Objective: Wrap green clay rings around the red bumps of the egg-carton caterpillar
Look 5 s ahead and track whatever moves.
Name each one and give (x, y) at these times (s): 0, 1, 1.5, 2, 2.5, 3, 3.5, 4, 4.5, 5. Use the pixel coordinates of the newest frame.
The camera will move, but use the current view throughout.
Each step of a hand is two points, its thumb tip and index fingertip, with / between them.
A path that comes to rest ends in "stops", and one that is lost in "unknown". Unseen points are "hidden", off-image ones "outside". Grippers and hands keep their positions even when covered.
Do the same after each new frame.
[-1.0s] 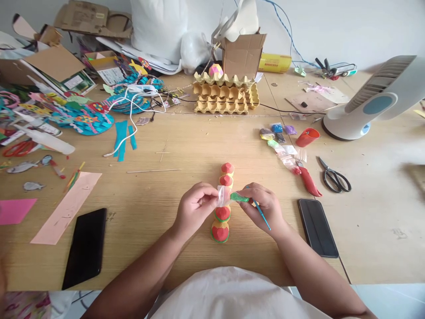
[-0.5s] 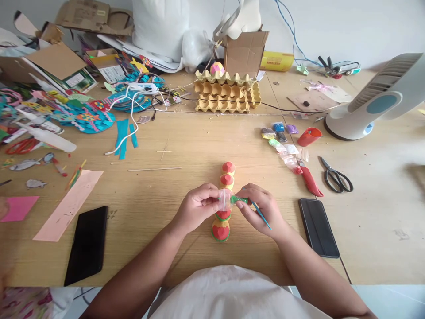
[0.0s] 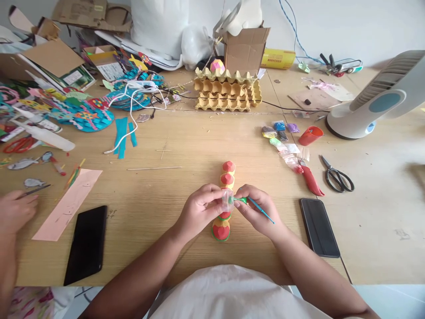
thin blue sculpting tool: (261, 210) (253, 204) (258, 204) (266, 199) (264, 203) (262, 202) (262, 212) (272, 197) (269, 189) (252, 215)
small clear bag of green clay: (230, 201) (229, 209) (227, 204) (233, 186) (231, 188) (232, 198) (236, 202) (252, 187) (268, 180) (268, 180)
small piece of green clay: hidden hidden hidden (215, 188) (219, 194) (220, 195) (222, 195) (223, 195) (222, 195) (228, 202)
left hand: (228, 206)/(233, 193) (231, 211)/(232, 210) (222, 203)/(224, 203) (214, 187)/(216, 181) (218, 194)/(225, 190) (225, 202)/(220, 212) (227, 205)/(230, 209) (220, 195)/(227, 188) (220, 193)/(221, 183) (221, 200)/(227, 199)
right hand: (233, 201)/(234, 202) (230, 207)/(232, 211) (236, 198)/(238, 203) (244, 190)/(244, 192) (240, 193)/(241, 193) (239, 200)/(238, 195) (232, 204)/(232, 207) (248, 185)/(249, 194) (256, 176)/(255, 173) (226, 207)/(229, 203)

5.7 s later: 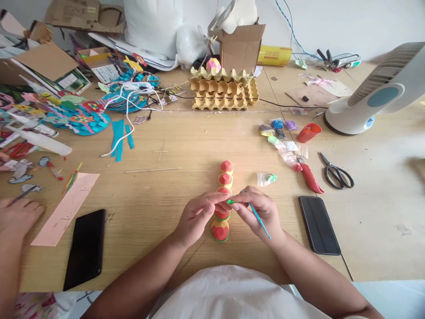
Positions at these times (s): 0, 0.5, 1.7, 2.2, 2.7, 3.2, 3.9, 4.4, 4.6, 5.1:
thin blue sculpting tool: (260, 221) (260, 214) (258, 206) (257, 209) (255, 212) (257, 208) (260, 209) (258, 211) (255, 209) (272, 201)
small piece of green clay: (230, 202) (227, 206) (229, 208) (227, 207) (229, 209) (227, 206) (227, 208) (226, 205) (228, 207) (241, 199)
left hand: (211, 204)/(226, 197) (226, 208)/(232, 204) (228, 209)/(233, 205) (230, 208)/(234, 200) (227, 208)/(232, 206) (226, 206)/(232, 203) (226, 208)/(232, 205) (227, 206)/(233, 201) (227, 207)/(232, 204) (210, 193)/(212, 183)
right hand: (232, 204)/(229, 202) (231, 201)/(230, 215) (228, 212)/(235, 210) (229, 208)/(229, 211) (227, 209)/(225, 213) (231, 204)/(227, 209) (231, 201)/(230, 215) (228, 211)/(228, 210) (228, 209)/(226, 207) (237, 192)/(246, 207)

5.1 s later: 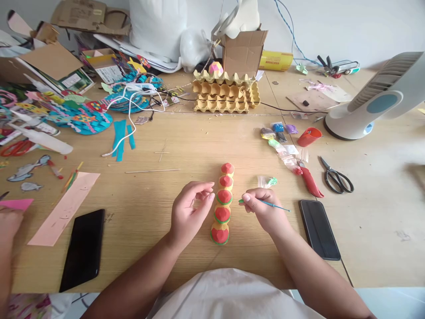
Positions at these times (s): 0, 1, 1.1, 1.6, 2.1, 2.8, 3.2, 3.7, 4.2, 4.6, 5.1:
thin blue sculpting tool: (273, 205) (258, 212) (258, 213) (256, 218) (257, 218) (257, 218) (259, 219) (258, 212) (257, 211) (256, 208) (259, 212)
small piece of green clay: (242, 202) (229, 204) (228, 205) (230, 209) (232, 209) (231, 206) (226, 208) (228, 203) (223, 204) (229, 205) (224, 201)
left hand: (211, 196)/(213, 186) (224, 207)/(230, 203) (223, 207)/(230, 203) (227, 209)/(231, 207) (228, 210)/(233, 207) (224, 206)/(230, 206) (225, 208)/(228, 206) (223, 203)/(222, 207) (227, 208)/(227, 200) (223, 203)/(224, 204) (225, 205)/(227, 198)
right hand: (238, 195)/(247, 210) (231, 206)/(228, 210) (230, 205)/(229, 207) (229, 208)/(229, 215) (229, 209)/(229, 215) (229, 208)/(227, 211) (230, 206)/(229, 217) (231, 203)/(230, 206) (229, 206)/(228, 208) (230, 211)/(228, 201) (230, 203)/(228, 205)

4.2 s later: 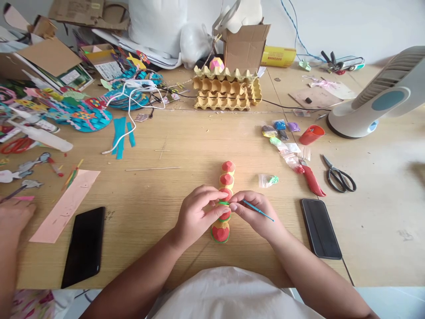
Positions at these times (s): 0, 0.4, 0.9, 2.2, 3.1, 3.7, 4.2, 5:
thin blue sculpting tool: (258, 210) (257, 207) (260, 211) (254, 191) (257, 202) (256, 207) (258, 211) (257, 198)
small piece of green clay: (224, 203) (230, 203) (225, 200) (227, 184) (227, 193) (226, 198) (228, 201) (226, 191)
left hand: (227, 207)/(227, 198) (223, 202)/(225, 203) (226, 204)/(227, 196) (220, 183)/(222, 183) (221, 195)/(222, 188) (225, 201)/(228, 197) (223, 200)/(226, 200) (219, 192)/(224, 187)
right hand: (229, 205)/(229, 207) (231, 210)/(228, 199) (231, 202)/(229, 204) (233, 182)/(234, 189) (230, 196)/(230, 194) (228, 201)/(226, 201) (229, 200)/(229, 209) (233, 197)/(231, 191)

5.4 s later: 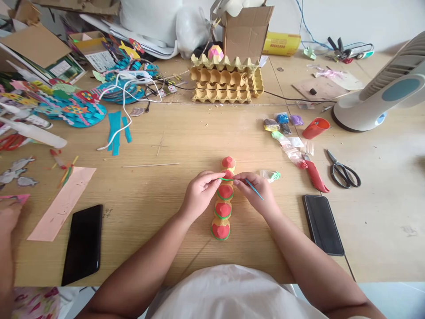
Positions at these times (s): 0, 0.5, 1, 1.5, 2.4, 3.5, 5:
red and yellow egg-carton caterpillar: (224, 198) (224, 198) (224, 198) (224, 198) (224, 198) (223, 196) (226, 211)
small piece of green clay: (227, 179) (228, 183) (227, 182) (227, 182) (228, 183) (228, 183) (228, 189)
left hand: (220, 180)/(225, 175) (220, 182)/(223, 181) (220, 181)/(222, 182) (220, 181)/(222, 181) (218, 179)/(221, 178) (219, 181)/(215, 176) (220, 183)/(223, 188)
right hand: (233, 180)/(231, 181) (233, 184)/(231, 185) (233, 185)/(232, 185) (233, 184)/(232, 184) (237, 178)/(237, 179) (235, 183)/(242, 181) (236, 190)/(242, 185)

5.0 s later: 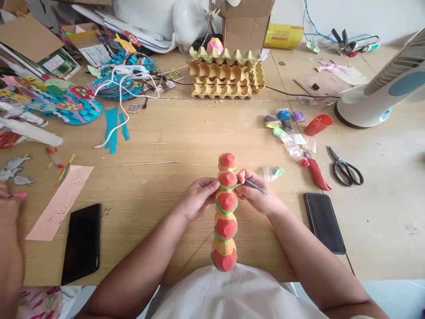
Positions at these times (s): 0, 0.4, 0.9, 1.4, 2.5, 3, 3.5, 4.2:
red and yellow egg-carton caterpillar: (226, 210) (227, 211) (220, 206) (221, 208) (223, 208) (221, 207) (217, 212) (218, 210)
thin blue sculpting tool: (255, 186) (255, 186) (255, 188) (257, 187) (256, 188) (258, 181) (254, 195) (249, 180)
small piece of green clay: (228, 188) (229, 189) (223, 190) (225, 191) (225, 191) (223, 191) stops
left hand: (220, 182)/(223, 186) (219, 181)/(223, 187) (217, 174)/(231, 180) (217, 176)/(228, 178) (216, 176)/(224, 179) (214, 175)/(217, 180) (215, 176)/(221, 187) (214, 177)/(221, 184)
right hand: (236, 189)/(243, 183) (236, 190)/(242, 184) (234, 191)/(243, 184) (235, 187)/(244, 186) (234, 188)/(244, 185) (257, 167)/(245, 178) (235, 194)/(240, 193) (234, 186)/(235, 186)

